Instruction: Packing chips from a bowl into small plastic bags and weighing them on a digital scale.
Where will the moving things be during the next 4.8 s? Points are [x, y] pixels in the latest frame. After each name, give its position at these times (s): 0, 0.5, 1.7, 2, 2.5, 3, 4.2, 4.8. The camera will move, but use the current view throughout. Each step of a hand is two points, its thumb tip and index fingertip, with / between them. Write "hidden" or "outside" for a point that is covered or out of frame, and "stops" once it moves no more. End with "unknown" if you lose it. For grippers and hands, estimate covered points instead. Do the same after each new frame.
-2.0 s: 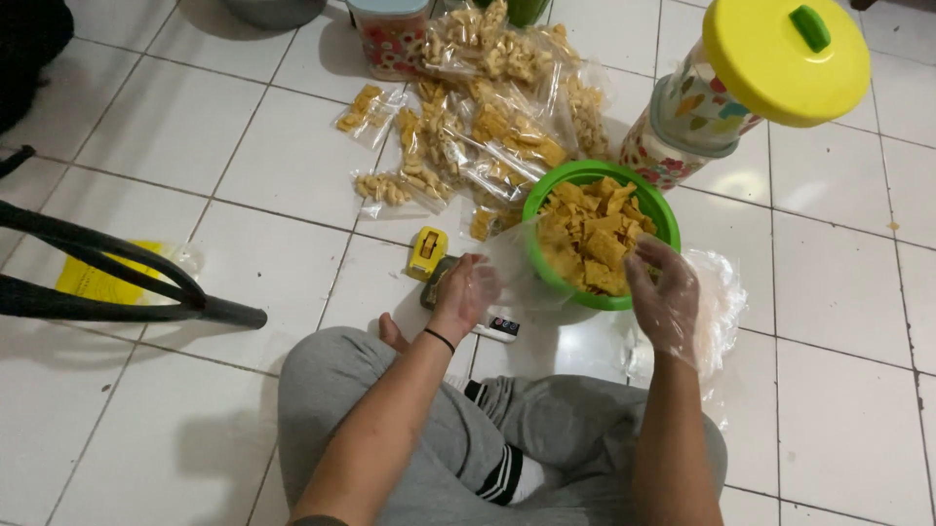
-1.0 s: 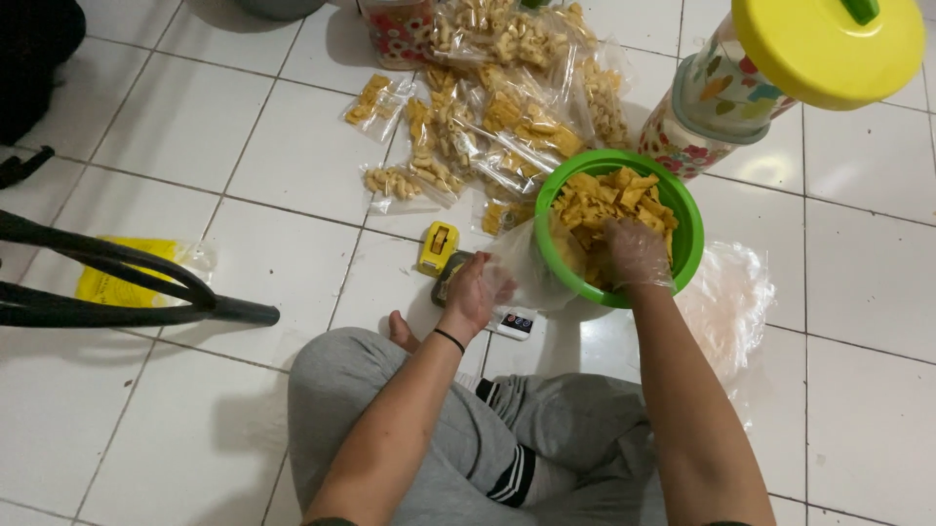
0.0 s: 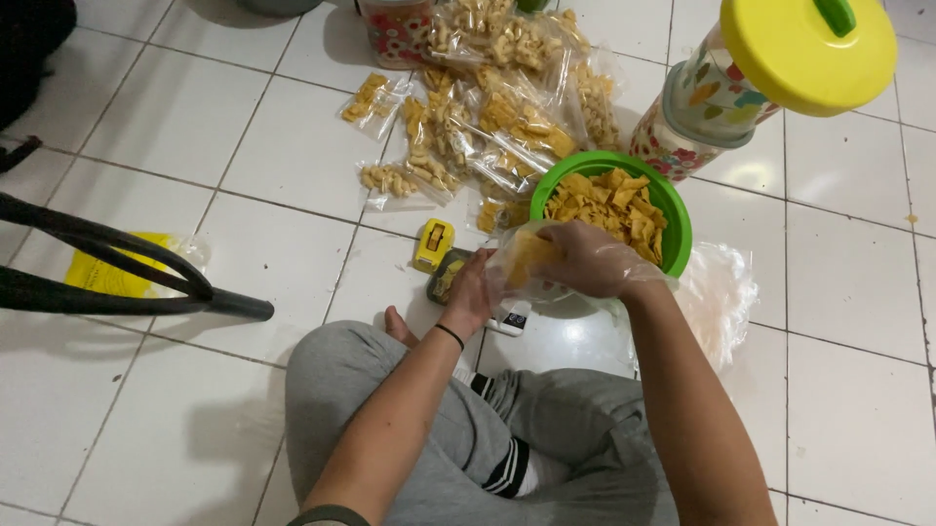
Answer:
small clear plastic bag: [524, 263] [524, 265] [561, 262] [563, 258] [551, 266] [535, 276] [506, 263] [514, 252]
green bowl of chips: [610, 225] [610, 225] [610, 225] [610, 225] [610, 225] [610, 225] [617, 220] [632, 227]
handful of yellow chips: [526, 256] [503, 269] [529, 276] [535, 271] [525, 273] [504, 276] [482, 272] [488, 269]
left hand: [482, 245]/[498, 251] [483, 240]/[495, 244] [511, 254]/[513, 255] [526, 276]/[520, 245] [521, 271]/[510, 259] [499, 250]/[496, 268] [468, 235]/[479, 250] [458, 234]/[472, 243]
right hand: [540, 273]/[536, 252] [543, 276]/[521, 224] [609, 238]/[603, 213] [614, 240]/[610, 215] [581, 271]/[573, 238] [560, 263]/[557, 223] [591, 294]/[598, 289] [546, 256]/[567, 218]

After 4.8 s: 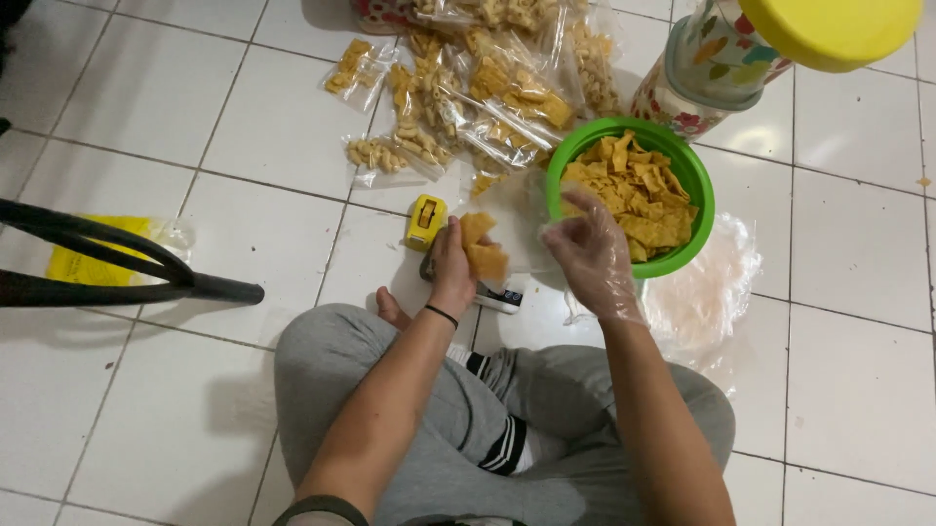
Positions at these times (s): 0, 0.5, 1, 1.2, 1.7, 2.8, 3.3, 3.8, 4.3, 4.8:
small clear plastic bag: [509, 231] [540, 231] [541, 254] [540, 251] [539, 245] [506, 238] [505, 241] [506, 245] [508, 248] [516, 252]
handful of yellow chips: [483, 248] [507, 249] [503, 256] [502, 255] [512, 256] [482, 262] stops
left hand: [451, 213]/[466, 222] [518, 252]/[501, 226] [521, 263]/[504, 217] [519, 259]/[503, 219] [491, 228]/[511, 242] [467, 229]/[486, 238] stops
right hand: [542, 236]/[565, 194] [595, 221]/[596, 222] [580, 251]/[580, 255] [578, 272]/[580, 271] [573, 262]/[551, 249] [575, 259]/[592, 254] [580, 260]/[593, 250] [595, 250]/[602, 233] [561, 258]/[568, 257] [596, 243]/[600, 212]

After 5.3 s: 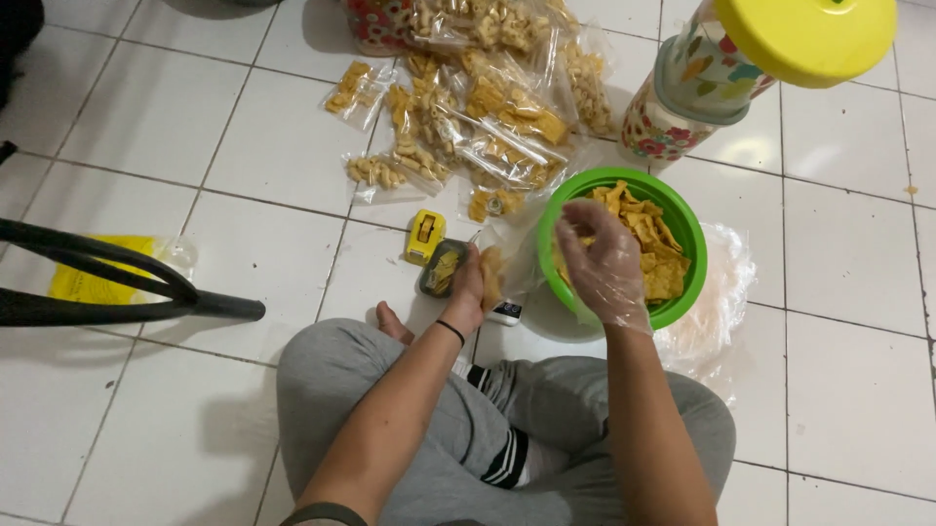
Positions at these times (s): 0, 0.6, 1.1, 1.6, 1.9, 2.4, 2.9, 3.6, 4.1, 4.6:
small clear plastic bag: [519, 251] [529, 255] [529, 245] [546, 260] [510, 244] [480, 217] [480, 218] [498, 252] [501, 244] [501, 244]
green bowl of chips: [622, 248] [622, 248] [622, 248] [622, 248] [622, 248] [626, 235] [619, 221] [617, 212] stops
handful of yellow chips: [491, 275] [509, 281] [504, 257] [537, 284] [514, 279] [480, 252] [483, 246] [495, 280] [497, 267] [497, 267]
left hand: [469, 245]/[490, 254] [505, 241]/[516, 258] [505, 252]/[502, 243] [526, 273]/[508, 257] [504, 252]/[499, 251] [467, 224]/[464, 225] [477, 222]/[472, 221] [482, 243]/[482, 252] [457, 275]/[449, 281] [447, 285]/[443, 292]
right hand: [561, 222]/[565, 209] [560, 228]/[563, 206] [521, 259]/[531, 236] [552, 254]/[551, 251] [560, 251]/[582, 237] [579, 284]/[574, 276] [579, 269]/[576, 275] [527, 272]/[528, 269] [534, 269]/[534, 266] [529, 262]/[528, 265]

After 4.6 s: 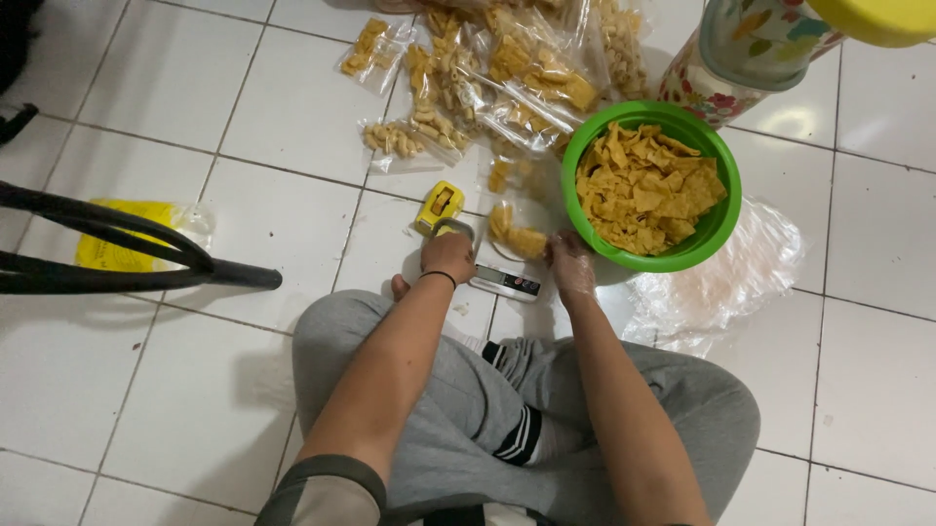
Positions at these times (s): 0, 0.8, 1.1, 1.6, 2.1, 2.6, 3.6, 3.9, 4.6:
small clear plastic bag: [522, 212] [519, 207] [519, 208] [520, 206] [525, 171] [461, 160] [421, 122] [421, 124] [433, 136]
handful of yellow chips: [516, 234] [518, 225] [518, 225] [513, 227] [508, 193] [424, 190] [386, 157] [389, 157] [397, 167]
small dark gray container: [453, 234] hidden hidden hidden hidden [449, 259] [455, 236] [462, 213] [456, 220]
left hand: [465, 258]/[461, 265] [487, 227]/[483, 229] [489, 228]/[483, 230] [486, 229]/[483, 235] [481, 186]/[488, 232] [402, 151]/[408, 160] [345, 131]/[367, 147] [349, 126]/[371, 143] [356, 135]/[377, 146]
right hand: [552, 236]/[550, 239] [559, 262]/[565, 250] [557, 256]/[565, 248] [534, 222]/[560, 226] [530, 216]/[536, 218] [452, 227]/[487, 177] [458, 265]/[456, 209] [466, 231]/[460, 195] [480, 222]/[481, 202]

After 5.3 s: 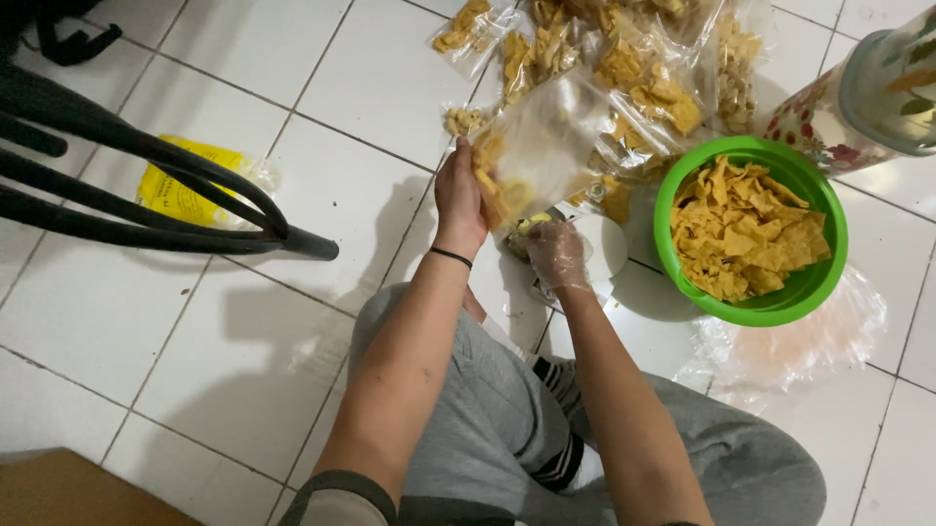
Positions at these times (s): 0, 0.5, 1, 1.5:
right hand: [526, 239]/[527, 235] [549, 231]/[547, 222] [534, 236]/[543, 224] [526, 243]/[544, 242]

